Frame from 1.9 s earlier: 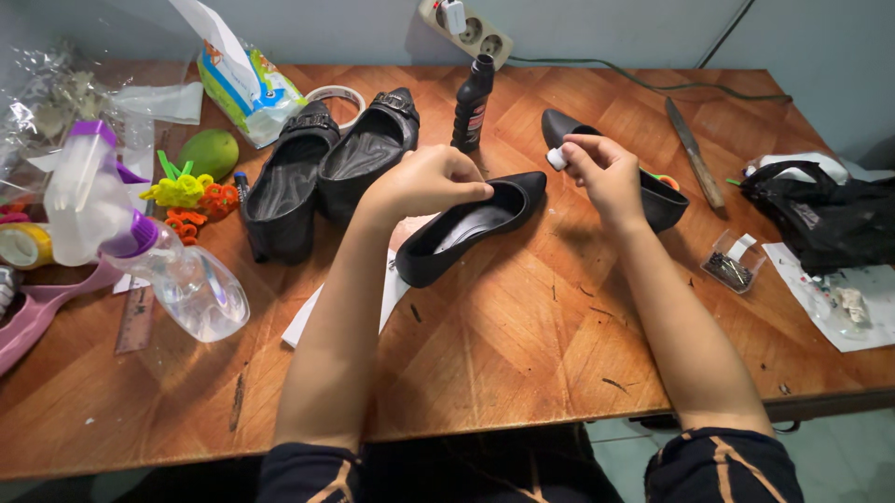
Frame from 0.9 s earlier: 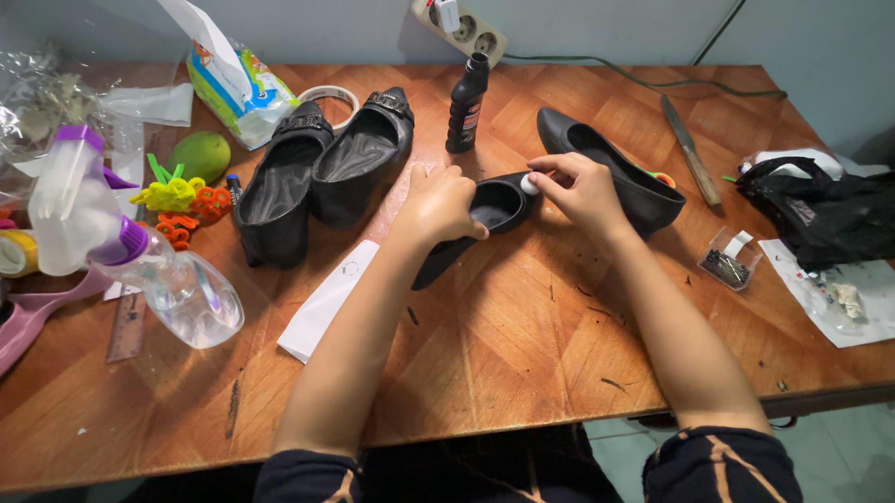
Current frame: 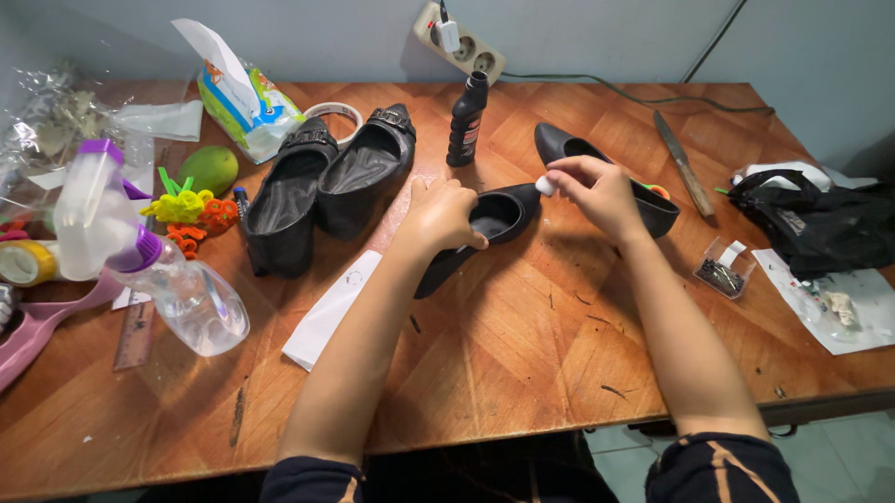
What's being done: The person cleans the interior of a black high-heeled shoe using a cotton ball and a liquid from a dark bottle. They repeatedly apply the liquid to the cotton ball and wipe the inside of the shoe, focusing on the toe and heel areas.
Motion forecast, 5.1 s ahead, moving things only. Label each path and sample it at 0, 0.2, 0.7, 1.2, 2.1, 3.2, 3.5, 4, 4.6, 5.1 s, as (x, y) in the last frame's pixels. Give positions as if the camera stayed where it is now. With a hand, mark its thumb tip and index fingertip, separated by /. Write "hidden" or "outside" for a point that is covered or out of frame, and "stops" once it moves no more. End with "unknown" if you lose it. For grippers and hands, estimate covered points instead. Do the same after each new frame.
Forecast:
white cotton ball: (545, 184) (530, 200) (529, 200) (554, 177) (525, 200) (522, 196) (524, 196) (555, 181) (534, 208) (549, 193)
right hand: (553, 176)/(550, 168) (537, 194)/(536, 186) (532, 195)/(536, 188) (559, 171)/(562, 166) (528, 193)/(530, 186) (525, 191)/(531, 180) (526, 190)/(528, 176) (554, 176)/(560, 165) (540, 211)/(540, 200) (551, 194)/(560, 185)

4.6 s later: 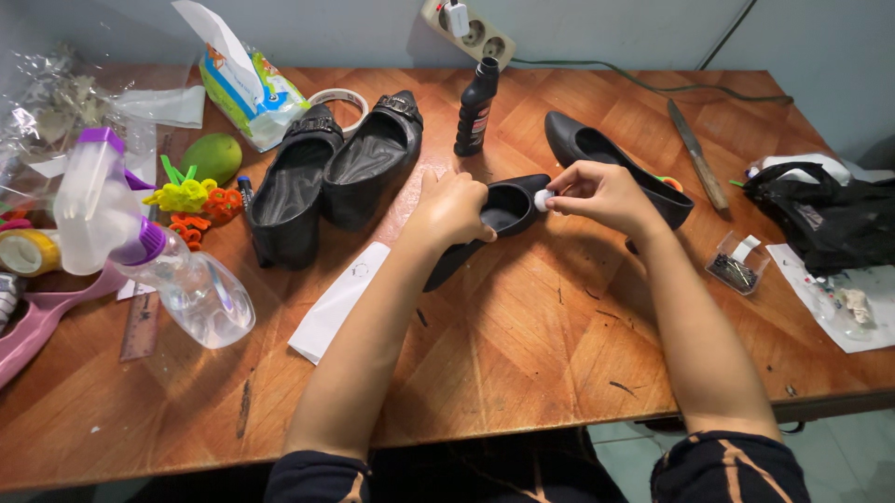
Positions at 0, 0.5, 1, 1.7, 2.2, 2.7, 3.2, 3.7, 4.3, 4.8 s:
white cotton ball: (544, 200) (560, 184) (541, 179) (567, 167) (540, 187) (541, 189) (557, 175) (540, 197) (561, 174) (543, 188)
right hand: (550, 203)/(550, 192) (562, 186)/(571, 176) (547, 175)/(547, 160) (566, 161)/(571, 148) (548, 178)/(548, 170) (545, 182)/(550, 174) (563, 170)/(566, 163) (543, 196)/(547, 188) (562, 172)/(571, 163) (550, 184)/(555, 174)

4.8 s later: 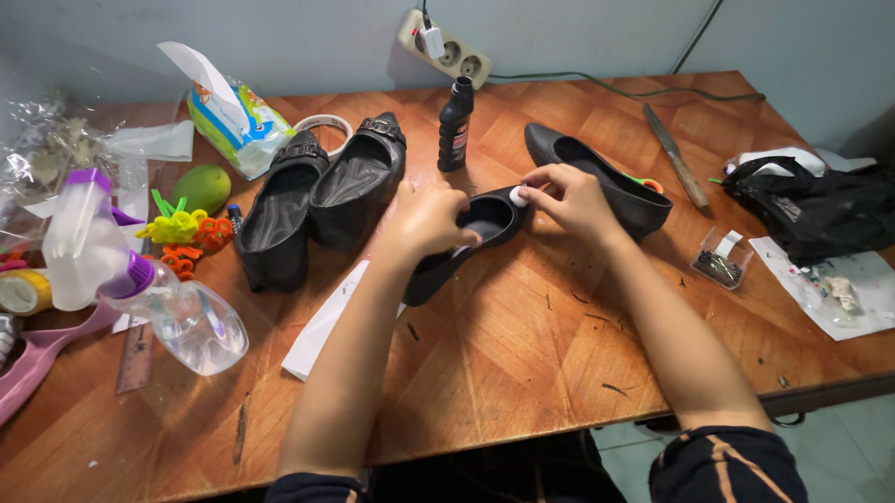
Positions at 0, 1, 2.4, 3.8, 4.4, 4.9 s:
white cotton ball: (519, 196) (474, 214) (467, 182) (465, 140) (507, 81) (525, 95)
left hand: (476, 245)/(461, 217) (417, 197)/(401, 186) (421, 203)/(403, 190) (466, 160)/(460, 134) (474, 135)/(427, 87) (459, 125)/(447, 115)
right hand: (525, 192)/(530, 182) (479, 215)/(479, 199) (478, 191)/(478, 173) (470, 160)/(472, 133) (510, 87)/(507, 76) (537, 98)/(528, 91)

